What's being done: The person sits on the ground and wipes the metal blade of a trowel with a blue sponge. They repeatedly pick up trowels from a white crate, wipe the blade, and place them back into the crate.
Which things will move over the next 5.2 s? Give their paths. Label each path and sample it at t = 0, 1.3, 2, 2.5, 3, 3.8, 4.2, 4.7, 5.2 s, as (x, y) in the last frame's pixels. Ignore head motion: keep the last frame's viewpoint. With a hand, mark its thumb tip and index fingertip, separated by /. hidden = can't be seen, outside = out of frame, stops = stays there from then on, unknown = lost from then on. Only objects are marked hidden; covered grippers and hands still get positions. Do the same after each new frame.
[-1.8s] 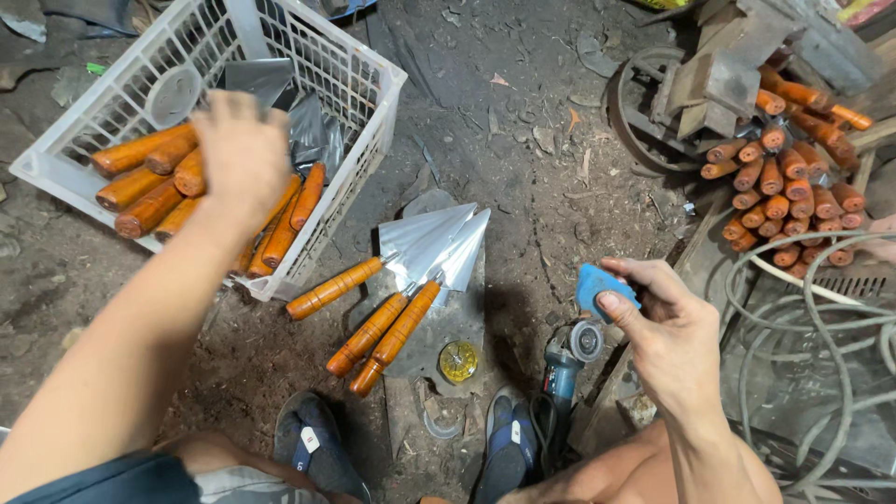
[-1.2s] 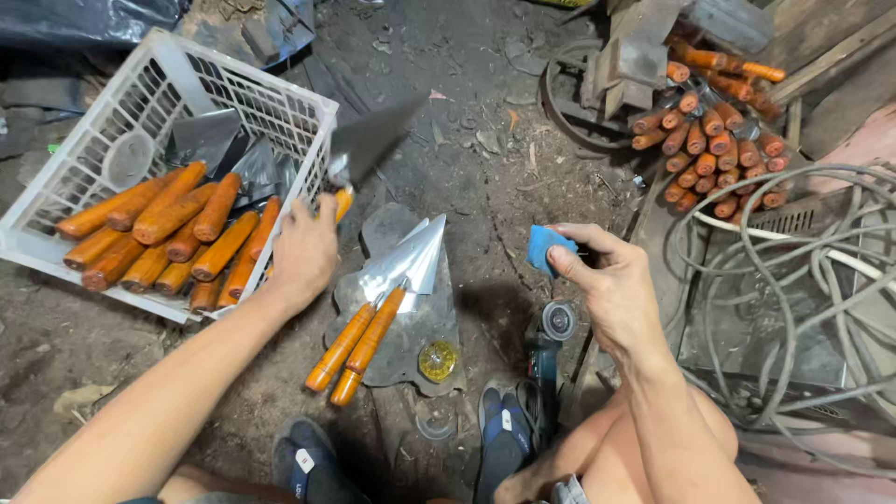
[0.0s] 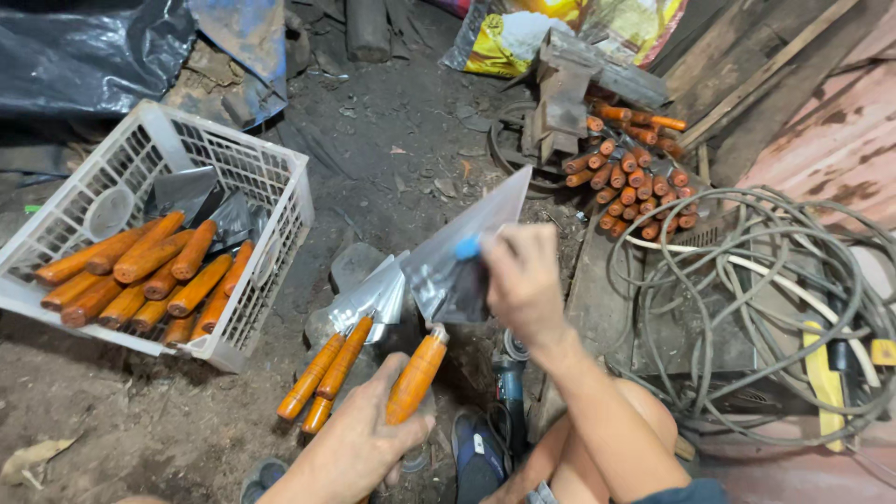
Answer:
blue sponge: (469, 248) (412, 278) (405, 253) (475, 201) (386, 290) (359, 287) (322, 291) (330, 290) (400, 238)
trowel with orange handle: (440, 319) (381, 335) (379, 354) (383, 338) (326, 294) (269, 283) (312, 315) (304, 312) (313, 314)
left hand: (433, 422)/(409, 358) (363, 436)/(356, 363) (359, 452)/(349, 380) (366, 440)/(351, 371) (336, 361)/(343, 350) (303, 327)/(307, 324) (329, 348)/(333, 365) (322, 351)/(324, 367) (320, 372)/(312, 338)
right hand: (494, 255)/(483, 238) (443, 286)/(415, 270) (424, 264)/(421, 247) (479, 219)/(485, 202) (412, 307)/(399, 282) (375, 304)/(365, 277) (356, 308)/(329, 287) (356, 305)/(338, 287) (410, 250)/(414, 233)

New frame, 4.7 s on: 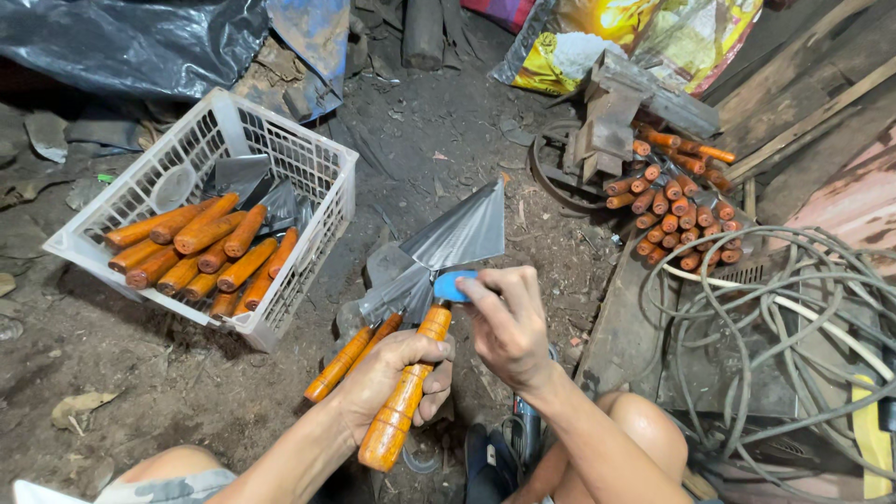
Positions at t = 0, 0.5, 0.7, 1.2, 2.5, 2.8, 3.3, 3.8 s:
blue sponge: (454, 286) (523, 241) (476, 267) (482, 259) (465, 314) (481, 305) (631, 200) (509, 299)
trowel with orange handle: (441, 305) (426, 306) (433, 313) (437, 321) (411, 305) (421, 307) (446, 366) (459, 345)
left hand: (444, 345)/(440, 361) (419, 365)/(407, 331) (421, 370)/(403, 327) (419, 379)/(403, 329) (412, 361)/(396, 319) (417, 362)/(404, 315) (442, 430)/(444, 402) (467, 419)/(458, 414)
right hand: (474, 303)/(467, 284) (530, 253)/(540, 237) (480, 284)/(487, 267) (490, 272)/(496, 262) (480, 321)/(476, 308) (505, 317)/(495, 293) (631, 199)/(633, 190) (519, 305)/(523, 284)

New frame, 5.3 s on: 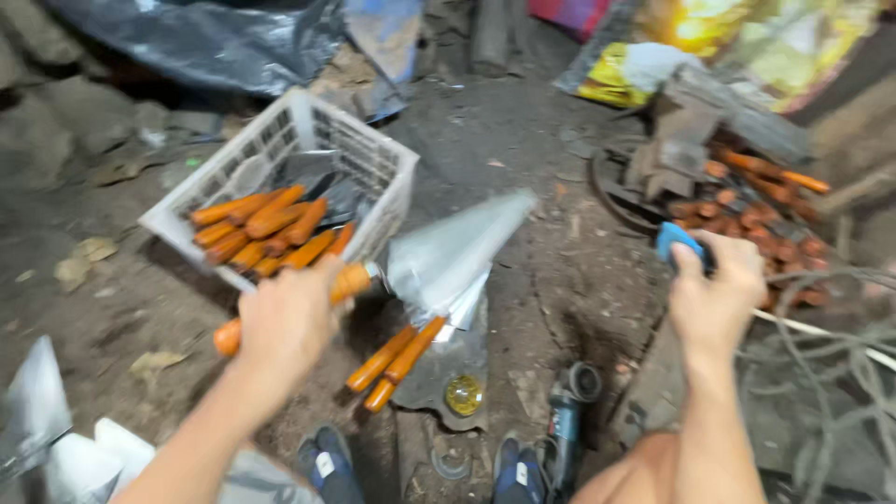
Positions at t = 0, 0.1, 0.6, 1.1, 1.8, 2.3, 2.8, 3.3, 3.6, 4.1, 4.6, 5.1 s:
blue sponge: (678, 245) (672, 247) (609, 233) (582, 225) (584, 229) (526, 307) (497, 338) (470, 367) (615, 286) (655, 292) (545, 306) (533, 314)
trowel with orange handle: (378, 273) (319, 213) (299, 177) (308, 176) (320, 199) stops
trowel with orange handle: (441, 319) (441, 319) (441, 319) (441, 319) (441, 319) (435, 300) (484, 272) (444, 291) (440, 259) (491, 277) (511, 326) (501, 329)
left hand: (335, 313)/(328, 284) (296, 264)/(271, 220) (290, 189)/(304, 169) (314, 166)/(315, 166) (389, 226)/(391, 214) (440, 302)/(437, 276) (470, 310)/(450, 278) (444, 339)/(429, 300) (400, 299)/(412, 268) (510, 349)/(505, 321) (529, 408)/(526, 366) (514, 410)/(507, 359)
right hand: (683, 248)/(696, 241) (674, 255)/(685, 243) (610, 238)/(621, 228) (582, 230)/(593, 217) (585, 233)/(594, 222) (530, 314)/(535, 299) (441, 388)/(441, 381) (477, 377)/(471, 357) (610, 295)/(627, 282) (649, 302)/(672, 288) (569, 335)/(554, 305) (556, 334)/(546, 313)

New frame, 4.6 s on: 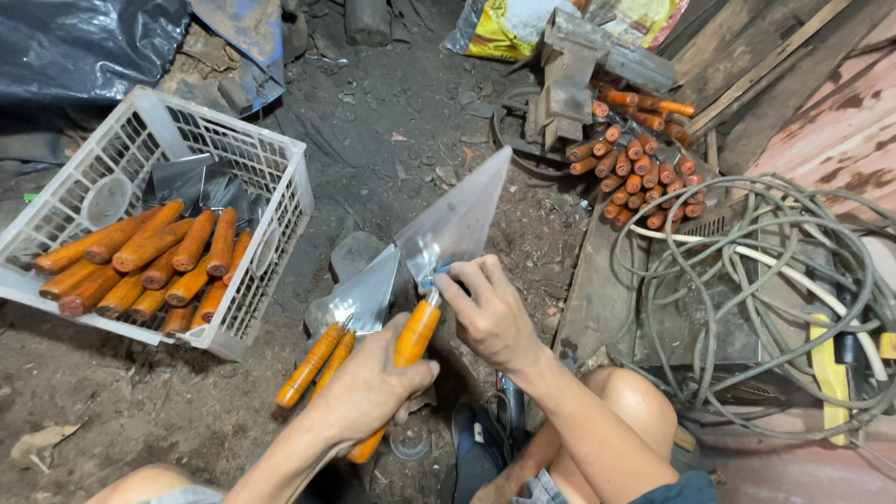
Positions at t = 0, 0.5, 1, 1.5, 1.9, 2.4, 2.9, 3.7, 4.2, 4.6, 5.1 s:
blue sponge: (437, 273) (426, 283) (415, 305) (408, 281) (537, 186) (442, 267) (421, 277) (419, 258) (483, 223) (454, 239) (449, 242)
trowel with orange handle: (431, 298) (419, 303) (437, 322) (443, 320) (429, 320) (401, 279) (380, 262) (407, 283) (403, 287) (409, 299) (413, 303)
left hand: (437, 373)/(433, 334) (422, 379)/(415, 332) (421, 401)/(409, 337) (425, 397)/(412, 339) (418, 387)/(401, 315) (406, 344)/(407, 327) (401, 311)/(396, 324) (382, 302)/(414, 336) (408, 340)/(395, 321) (408, 353)/(378, 314) (403, 353)/(383, 310)
right hand: (466, 295)/(442, 270) (453, 297)/(437, 280) (436, 314)/(416, 298) (437, 290)/(420, 271) (542, 187)/(550, 175) (467, 282)/(453, 260) (442, 303)/(428, 271) (451, 270)/(431, 250) (484, 233)/(484, 215) (462, 256)/(466, 241) (458, 257)/(459, 246)

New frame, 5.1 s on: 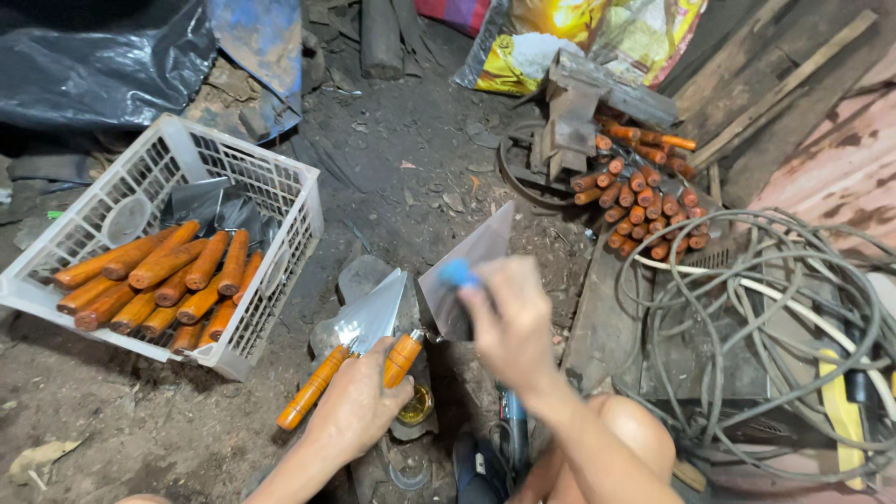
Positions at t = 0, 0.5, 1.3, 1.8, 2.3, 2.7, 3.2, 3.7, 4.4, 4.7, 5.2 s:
blue sponge: (456, 274) (435, 289) (448, 332) (568, 213) (471, 307) (572, 223) (457, 317) (546, 240) (486, 232) (481, 234) (491, 240)
trowel with orange handle: (419, 332) (419, 337) (393, 320) (420, 373) (433, 358) (432, 374) (390, 328) (217, 226) (206, 208) (215, 210) (227, 221)
left hand: (408, 382)/(389, 338) (403, 389)/(388, 339) (405, 372)/(390, 336) (418, 433)/(424, 404) (441, 419)/(433, 417) (427, 441)/(424, 429) (362, 376)/(356, 334) (204, 285)/(183, 245) (199, 214)/(205, 202) (231, 215)/(218, 198) (193, 220)/(182, 206)
right hand: (465, 289)/(467, 279) (445, 302)/(451, 287) (465, 343)/(458, 321) (567, 210)/(574, 200) (481, 309)/(480, 291) (572, 223)/(583, 210) (495, 310)/(466, 297) (547, 245)/(555, 234) (487, 238)/(493, 220) (483, 239)/(488, 221) (491, 245)/(499, 231)

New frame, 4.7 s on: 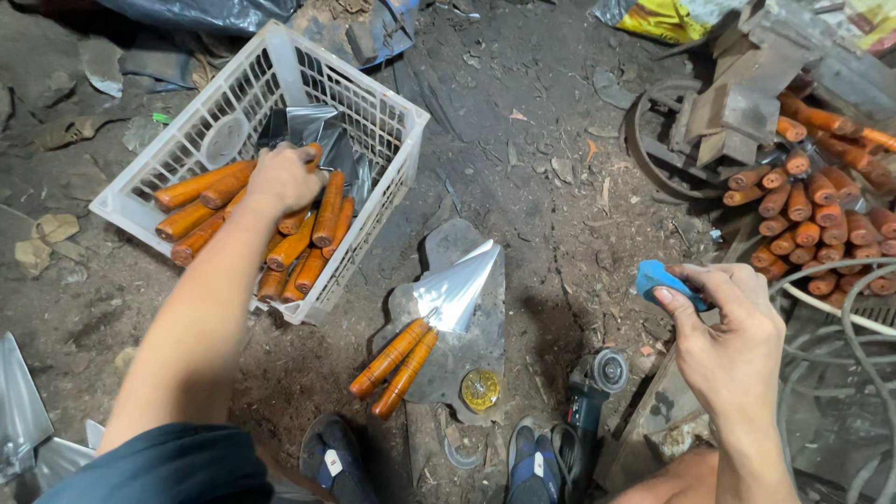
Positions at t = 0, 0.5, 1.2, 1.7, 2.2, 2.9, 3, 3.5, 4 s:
blue sponge: (662, 283) (679, 298) (658, 297) (674, 306) (665, 329) (615, 335) (609, 336) (578, 339) (617, 402)
trowel with orange handle: (311, 151) (322, 166) stops
trowel with orange handle: (426, 321) (426, 321) (426, 321) (426, 321) (422, 324) (511, 296) (505, 294) (462, 283) (544, 357)
left hand: (332, 173)/(320, 149) (290, 174)/(280, 152) (309, 230)/(291, 169) (314, 233)/(310, 183) (438, 355)/(421, 333) (503, 417)/(478, 326) (501, 413)/(481, 324) (487, 420)/(465, 337) outside/(552, 417)
right hand: (663, 291)/(680, 268) (677, 305)/(695, 289) (658, 307)/(679, 284) (678, 316)/(696, 293) (665, 340)/(680, 320) (490, 424)/(473, 396) (489, 422)/(476, 394) (578, 352)/(584, 341) (632, 435)/(623, 412)

